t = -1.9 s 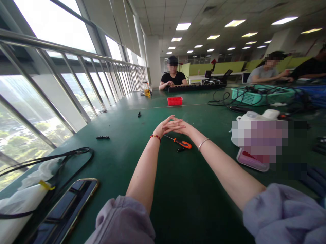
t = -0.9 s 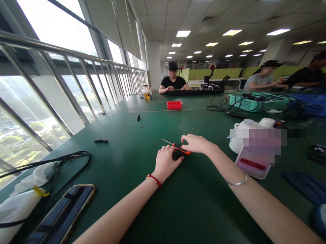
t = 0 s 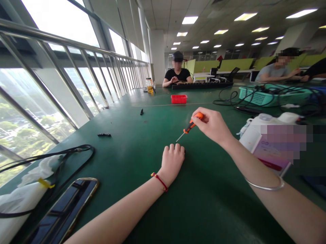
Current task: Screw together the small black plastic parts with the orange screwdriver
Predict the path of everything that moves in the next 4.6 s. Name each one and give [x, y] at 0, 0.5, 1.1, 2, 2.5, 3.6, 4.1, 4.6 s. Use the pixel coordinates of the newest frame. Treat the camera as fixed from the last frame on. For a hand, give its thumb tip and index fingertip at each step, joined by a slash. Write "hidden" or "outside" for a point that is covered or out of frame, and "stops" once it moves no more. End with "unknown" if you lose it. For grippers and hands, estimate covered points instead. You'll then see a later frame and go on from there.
orange and black screwdriver: [190, 127] [195, 131] [194, 131] [193, 129] [192, 130] [190, 133] stops
left hand: [182, 154]/[182, 154] [182, 152]/[182, 152] [183, 152]/[182, 149] [208, 155]/[208, 146] [195, 146]/[188, 137] [168, 142]/[167, 135] [179, 149]/[177, 129] [176, 144]/[169, 124]
right hand: [193, 119]/[193, 121] [196, 120]/[198, 124] [194, 121]/[196, 125] [192, 125]/[191, 117] [192, 126]/[191, 117] [188, 127]/[189, 120] [191, 128]/[188, 120] [193, 127]/[190, 120]

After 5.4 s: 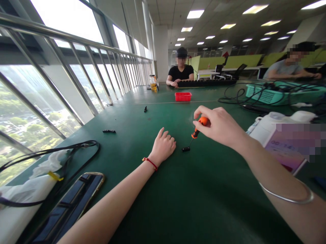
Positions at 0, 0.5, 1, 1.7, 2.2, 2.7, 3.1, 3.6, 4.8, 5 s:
left hand: [175, 142]/[173, 143] [179, 142]/[176, 141] [184, 152]/[183, 149] stops
right hand: [195, 124]/[196, 122] [197, 125]/[197, 118] [197, 124]/[197, 119] [196, 124]/[193, 115] [194, 124]/[197, 124] [192, 123]/[196, 127] [188, 126]/[193, 129] [189, 125]/[193, 129] [189, 125]/[193, 129] [192, 127]/[194, 126]

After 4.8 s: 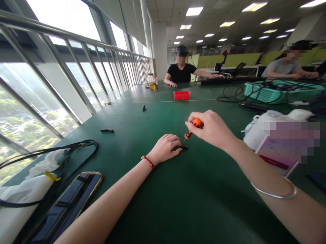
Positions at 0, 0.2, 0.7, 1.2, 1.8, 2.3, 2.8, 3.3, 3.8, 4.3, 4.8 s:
orange and black screwdriver: [190, 132] [190, 133] [182, 131] [182, 131] [180, 124] [184, 125] [181, 123] [180, 120] [177, 119] [179, 120] [180, 119]
small black plastic part: [184, 148] [184, 147] [180, 147] [180, 147] [180, 146] [179, 144] [177, 141] stops
left hand: [182, 150]/[181, 147] [181, 149]/[181, 148] [178, 149]/[177, 149] [178, 150]/[177, 148] [177, 148]/[179, 146] [177, 145]/[178, 144] [176, 143]/[177, 142] stops
right hand: [187, 124]/[191, 128] [190, 125]/[192, 125] [179, 122]/[180, 122] [181, 123]/[181, 119] [175, 118]/[179, 119] [178, 117]/[182, 117] [176, 112]/[180, 115] [176, 110]/[177, 114] [174, 114]/[175, 111] [173, 112]/[177, 115] [176, 114]/[178, 112]

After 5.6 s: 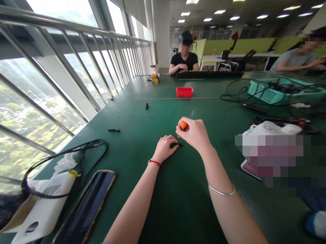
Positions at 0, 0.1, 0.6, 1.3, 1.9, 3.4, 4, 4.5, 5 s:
orange and black screwdriver: [181, 132] [181, 133] [186, 135] [186, 136] [186, 135] [192, 131] [192, 134] stops
right hand: [177, 127]/[180, 130] [177, 129]/[180, 131] [182, 130]/[185, 131] [182, 130]/[186, 130] [181, 130]/[186, 128] [189, 129]/[193, 126] [190, 127]/[192, 129] [189, 130]/[191, 125] [188, 127]/[191, 132]

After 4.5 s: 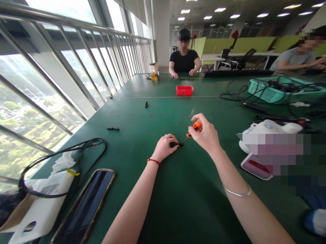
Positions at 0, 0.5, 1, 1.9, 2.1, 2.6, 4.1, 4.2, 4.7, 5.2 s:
orange and black screwdriver: [192, 132] [193, 133] [193, 133] [194, 134] [192, 132] [195, 133] [185, 140] stops
right hand: [189, 128]/[191, 123] [188, 125]/[192, 130] [191, 126]/[192, 124] [190, 125]/[193, 128] [188, 129]/[192, 123] [191, 125]/[191, 134] [182, 146]/[181, 145] stops

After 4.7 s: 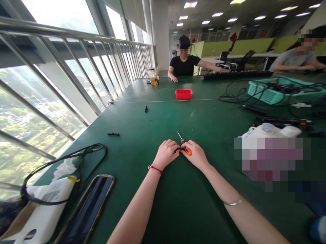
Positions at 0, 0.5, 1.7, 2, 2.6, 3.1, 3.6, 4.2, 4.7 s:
orange and black screwdriver: [185, 145] [185, 145] [197, 139] [196, 139] [195, 139] stops
small black plastic part: [180, 149] [181, 149] [180, 150] [179, 150] [153, 143] [124, 148] stops
left hand: [179, 150]/[180, 150] [179, 150]/[180, 149] [179, 158]/[180, 158] [179, 157]/[180, 157] [154, 148]/[154, 147] [121, 145]/[120, 145] [122, 145]/[121, 145] [124, 147]/[123, 147] [124, 146]/[123, 147]
right hand: [182, 150]/[182, 149] [181, 150]/[181, 148] [195, 139]/[192, 139] [194, 140]/[191, 140] [192, 140]/[190, 141] stops

